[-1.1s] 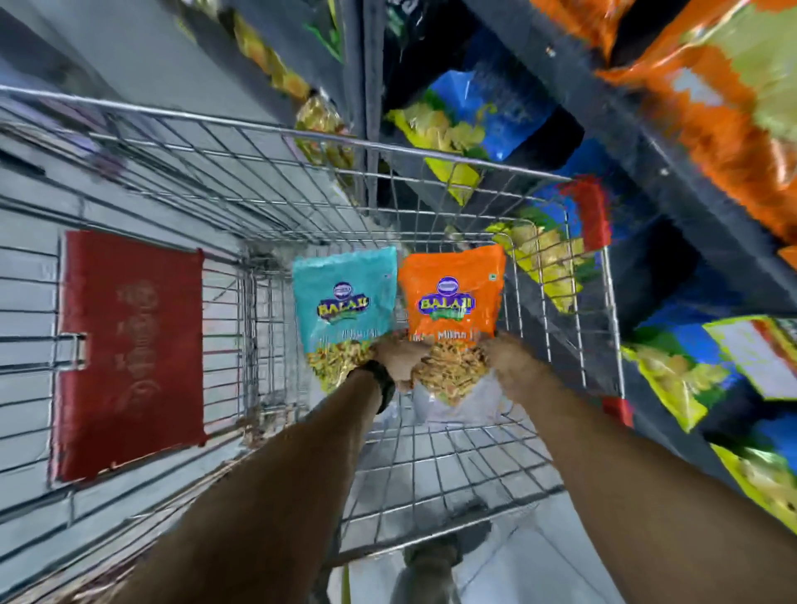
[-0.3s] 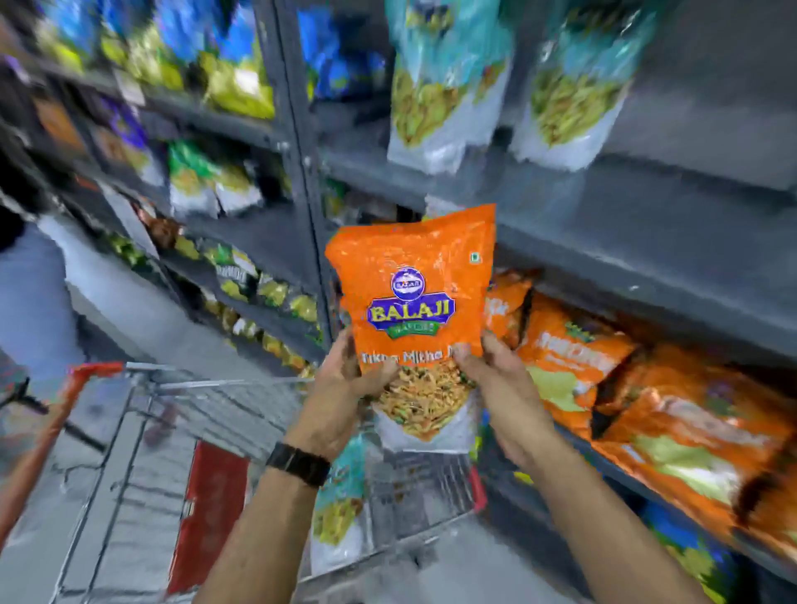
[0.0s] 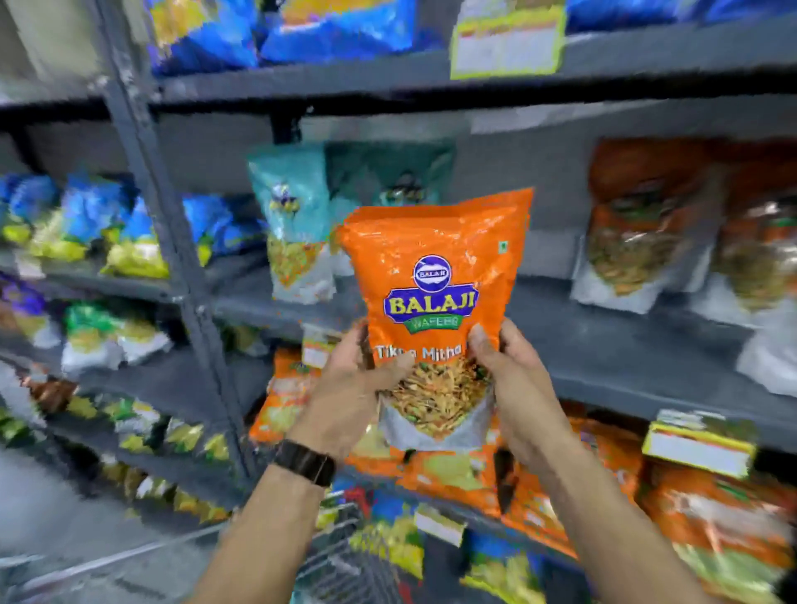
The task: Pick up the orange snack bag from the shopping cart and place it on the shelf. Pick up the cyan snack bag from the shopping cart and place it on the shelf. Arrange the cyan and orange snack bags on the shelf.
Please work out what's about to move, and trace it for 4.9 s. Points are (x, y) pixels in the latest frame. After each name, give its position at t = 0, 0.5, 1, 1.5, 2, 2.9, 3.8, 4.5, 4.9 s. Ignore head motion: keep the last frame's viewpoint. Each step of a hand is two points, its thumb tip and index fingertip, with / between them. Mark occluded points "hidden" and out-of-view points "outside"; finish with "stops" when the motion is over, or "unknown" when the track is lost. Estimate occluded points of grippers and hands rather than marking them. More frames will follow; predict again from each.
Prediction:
orange Balaji Tikha Mitha Mix bag: (433, 319) (627, 262) (641, 268) stops
cyan Balaji Khatta Mitha Mix bag: outside outside outside outside outside (240, 580) (414, 244) (392, 234) (376, 229)
cyan Balaji Khatta Mitha Mix bag: (294, 224) (294, 224) (294, 224) (294, 224) (294, 224) (294, 224) (294, 224) (289, 223) (269, 219)
left hand: (415, 364)/(405, 321) (627, 274)/(603, 243) (550, 306)/(537, 271) (281, 595)/(283, 581) outside outside (393, 287)/(388, 254) (321, 287)/(267, 233) (303, 276)/(245, 227)
right hand: (469, 327)/(456, 313) (685, 238)/(672, 232) (687, 294)/(699, 282) (350, 556)/(347, 539) outside outside/(281, 585) (415, 296)/(435, 267) (348, 283)/(413, 242) (321, 288)/(380, 236)

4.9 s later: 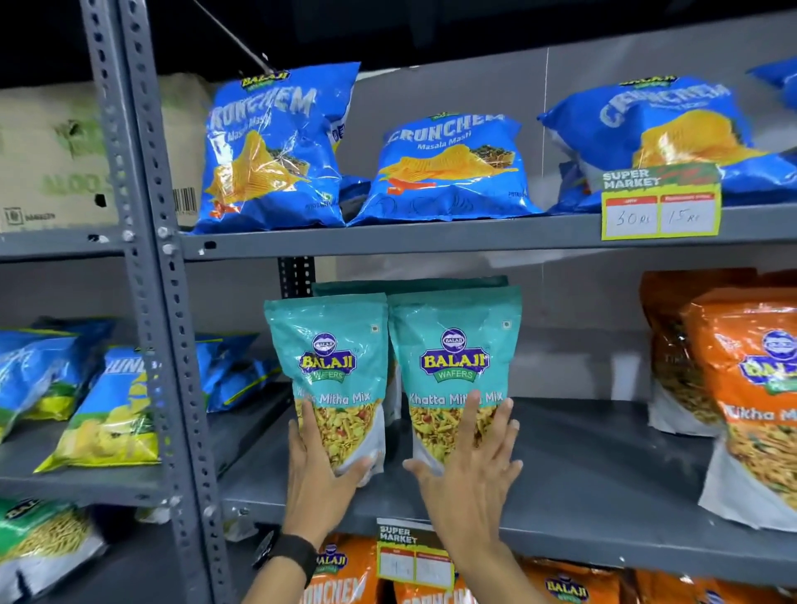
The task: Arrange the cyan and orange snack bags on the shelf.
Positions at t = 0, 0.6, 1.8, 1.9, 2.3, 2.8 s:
orange Balaji Tikha Mitha Mix bag: (755, 405) (755, 405) (765, 396) (782, 399) (784, 399) (748, 398)
cyan Balaji Khatta Mitha Mix bag: (456, 381) (455, 388) (511, 392) stops
cyan Balaji Khatta Mitha Mix bag: (333, 384) (331, 387) (554, 400) stops
left hand: (375, 453)/(296, 397) (371, 459)/(304, 395) outside/(792, 401) outside outside outside
right hand: (398, 466)/(473, 392) (408, 473)/(470, 400) outside outside outside outside

